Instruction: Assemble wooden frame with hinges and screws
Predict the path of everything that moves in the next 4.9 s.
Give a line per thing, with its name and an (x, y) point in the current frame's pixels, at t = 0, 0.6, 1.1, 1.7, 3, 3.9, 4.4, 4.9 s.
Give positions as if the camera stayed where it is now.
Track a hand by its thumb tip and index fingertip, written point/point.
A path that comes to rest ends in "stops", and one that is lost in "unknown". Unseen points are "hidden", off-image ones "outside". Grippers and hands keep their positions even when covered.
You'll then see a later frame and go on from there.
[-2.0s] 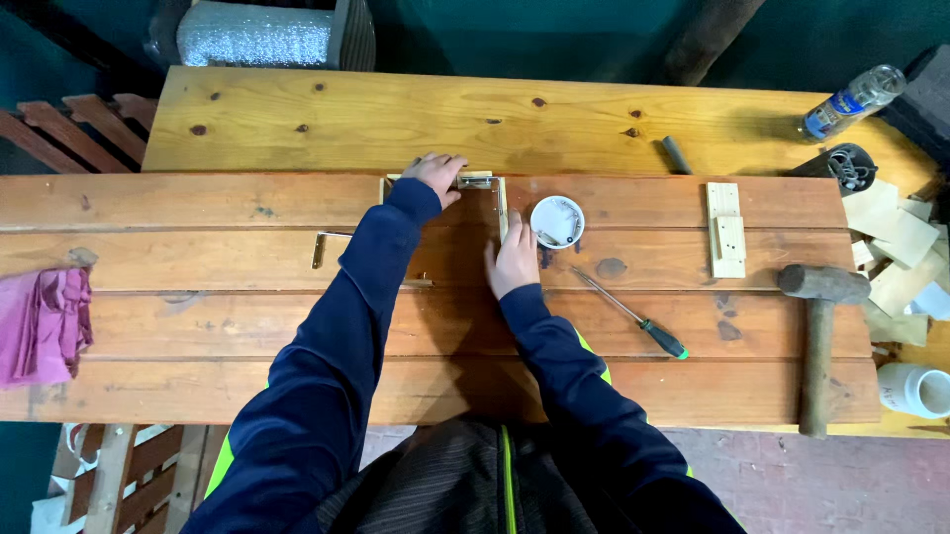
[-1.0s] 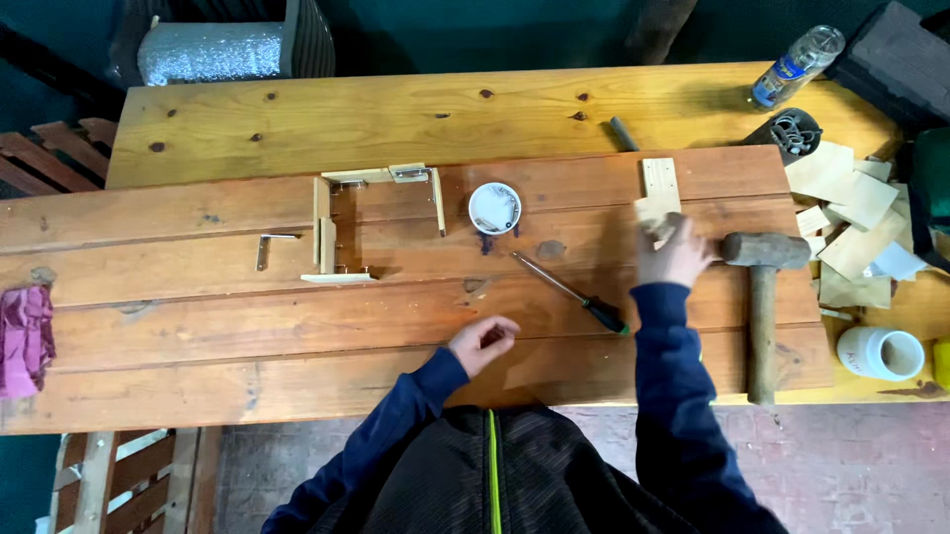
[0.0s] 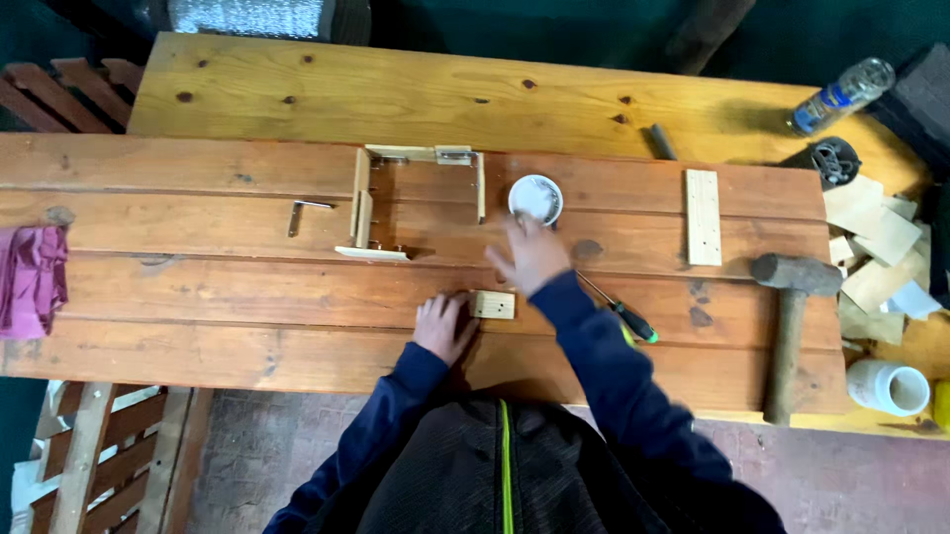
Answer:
L-shaped wooden corner assembly: (469, 162) (470, 159) (502, 196) (487, 169) (469, 168) stops
left hand: (478, 322)/(467, 296) (472, 306)/(463, 287) (487, 228)/(475, 215) (456, 171)/(459, 155) (429, 173)/(435, 145) (435, 175)/(438, 148) (437, 175)/(438, 146) (426, 177)/(438, 134)
right hand: (489, 256)/(501, 231) (475, 160)/(474, 153) (507, 186)/(519, 188) (500, 196)/(516, 185) (485, 194)/(497, 184) (481, 192)/(499, 187) (485, 191)/(498, 190) (478, 188)/(503, 190)

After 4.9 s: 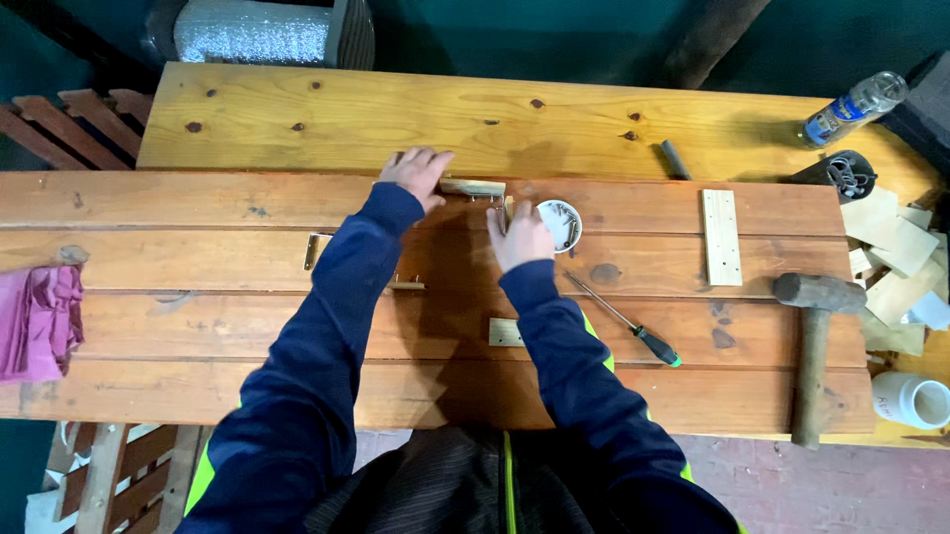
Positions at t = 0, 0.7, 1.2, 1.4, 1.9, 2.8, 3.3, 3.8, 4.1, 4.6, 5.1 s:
metal L bracket: (313, 243) (313, 243) (313, 243) (313, 243) (312, 253) (517, 340) (508, 336) stops
left hand: (439, 203)/(450, 160) (498, 370)/(503, 365) (509, 349)/(505, 315) (461, 329)/(451, 300) (310, 265)/(303, 262) (505, 351)/(507, 339) (496, 339)/(494, 327) (493, 339)/(491, 323) (495, 334)/(489, 321) (512, 356)/(507, 347) (516, 344)/(511, 338)
right hand: (492, 213)/(517, 214) (701, 266)/(735, 258) (658, 282)/(691, 269) (502, 295)/(502, 276) (328, 243)/(326, 236) (523, 350)/(528, 331) (524, 341)/(527, 331) (523, 344)/(526, 334) (525, 342)/(528, 335) (524, 342)/(528, 333) (557, 255)/(558, 253)

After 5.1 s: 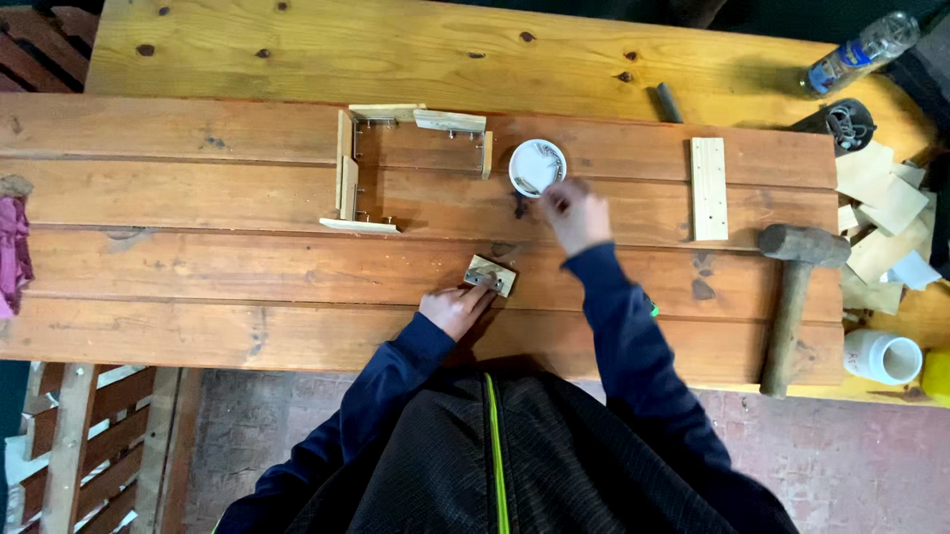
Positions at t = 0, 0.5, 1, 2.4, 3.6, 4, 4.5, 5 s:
short wooden block with holes: (491, 276) (493, 275) (482, 261) (478, 259) (478, 247) (482, 255) stops
metal L bracket: (484, 277) (481, 276) (471, 261) (466, 264) (462, 252) stops
green and black screwdriver: (653, 309) (653, 309) (653, 309) (653, 309) (653, 309) (610, 276) (572, 266) (516, 259)
left hand: (492, 293)/(486, 287) (487, 291)/(484, 286) (469, 280)/(475, 270) (465, 278)/(477, 265) (480, 273)/(482, 261) (484, 271)/(479, 263) stops
right hand: (539, 201)/(539, 200) (529, 147)/(542, 149) (531, 154)/(536, 161) (488, 269)/(486, 267) (485, 266)/(496, 264) (607, 291)/(640, 254) (572, 267)/(604, 248) (511, 255)/(530, 243)

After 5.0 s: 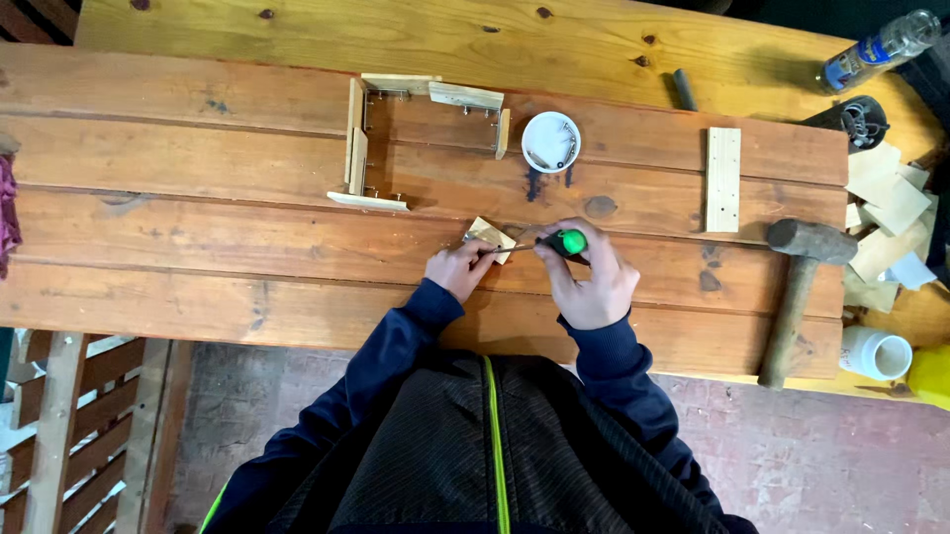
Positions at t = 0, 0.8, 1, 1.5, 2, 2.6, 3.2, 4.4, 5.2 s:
green and black screwdriver: (546, 243) (540, 243) (538, 241) (539, 241) (531, 253) (544, 263) (542, 258) hidden (656, 270)
left hand: (490, 254)/(486, 251) (495, 252)/(473, 270) (493, 254)/(483, 258) (491, 257)/(487, 253) (492, 254)/(486, 251) (496, 254)/(482, 258) (494, 257)/(485, 257) (488, 255)/(482, 254) (490, 259)/(492, 249)
right hand: (537, 240)/(558, 227) (536, 241)/(555, 227) (535, 241)/(555, 224) (535, 245)/(549, 225) (555, 251)/(522, 236) (525, 237)/(529, 198) (505, 231)/(557, 241) (531, 228)/(567, 217) (626, 271)/(639, 258)

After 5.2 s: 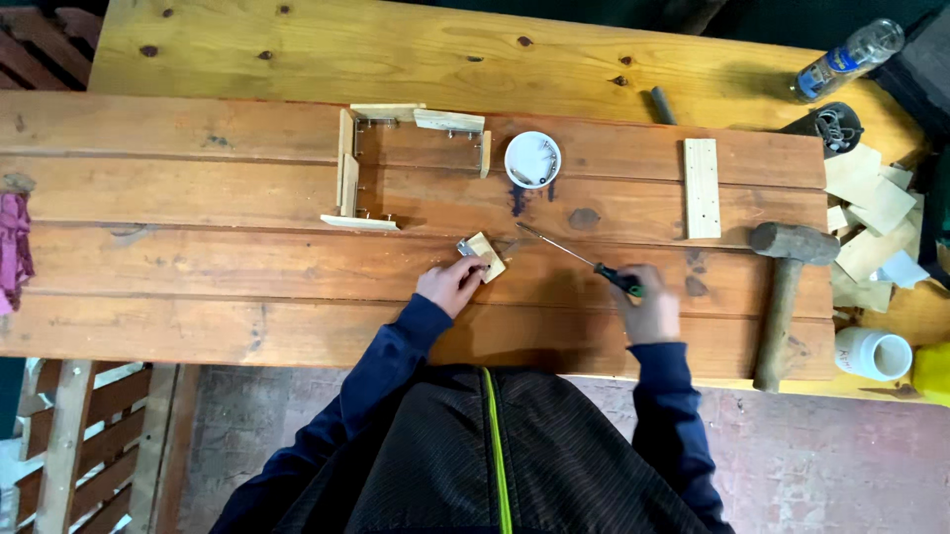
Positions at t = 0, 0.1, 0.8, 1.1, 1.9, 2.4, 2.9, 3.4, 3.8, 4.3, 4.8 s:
green and black screwdriver: (600, 268) (607, 263) (546, 228) (546, 228) (546, 228) (546, 228) (553, 222) (595, 219) (451, 232) (409, 223) (457, 229)
left hand: (479, 275)/(480, 265) (478, 276)/(479, 268) (492, 292)/(449, 222) (493, 294)/(453, 221) (492, 292)/(464, 226) (470, 263)/(468, 251) (467, 263)/(466, 255) stops
right hand: (610, 281)/(622, 268) (606, 281)/(616, 268) (552, 160)/(550, 160) (539, 172)/(539, 164) (472, 256)/(477, 251) (472, 258)/(476, 252) (550, 269)/(570, 247) (597, 272)/(609, 257) (495, 244)/(503, 225) (492, 244)/(500, 222) (499, 225)/(468, 204)

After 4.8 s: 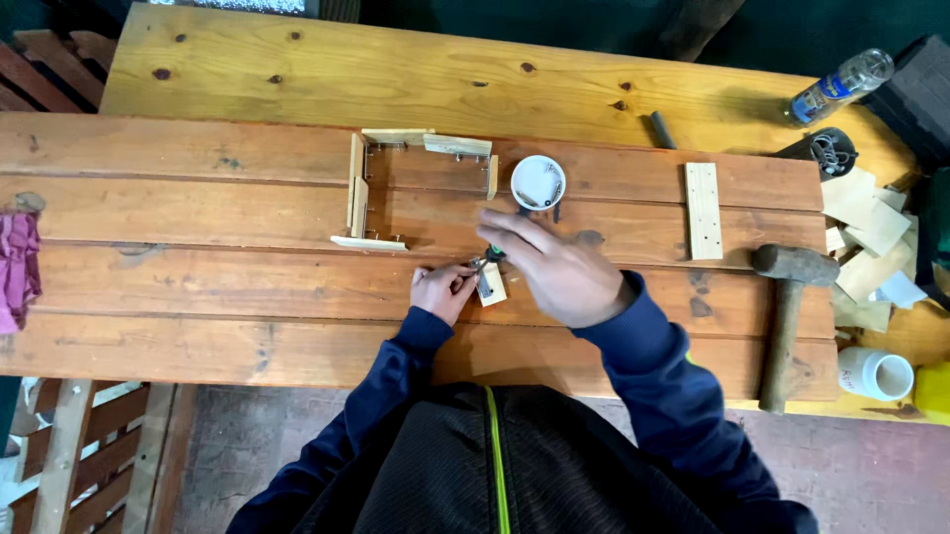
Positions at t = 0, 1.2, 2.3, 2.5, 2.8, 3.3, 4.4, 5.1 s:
short wooden block with holes: (491, 283) (490, 286) (487, 285) (485, 286) (486, 280) (507, 306) (515, 322) (494, 313)
long wooden plank with holes: (704, 211) (704, 211) (704, 211) (704, 211) (704, 211) (704, 211) (510, 283) (518, 281)
metal L bracket: (482, 280) (483, 283) (478, 279) (477, 280) (475, 275) (512, 300) (524, 316) (512, 305)
green and black screwdriver: (493, 254) hidden (511, 294) (569, 304) (661, 295) (677, 293) (626, 268) (626, 268)
left hand: (475, 276)/(470, 277) (476, 275)/(466, 283) (470, 277)/(469, 279) (471, 278)/(471, 275) (503, 290)/(477, 273) (512, 319)/(509, 297) (467, 299)/(461, 283) (502, 335)/(494, 299)
right hand: (513, 244)/(482, 225) (495, 267)/(480, 252) (512, 270)/(515, 238) (570, 290)/(575, 271) (647, 307)/(663, 292) (658, 287)/(674, 289) (539, 305)/(537, 283) (531, 307)/(530, 302)

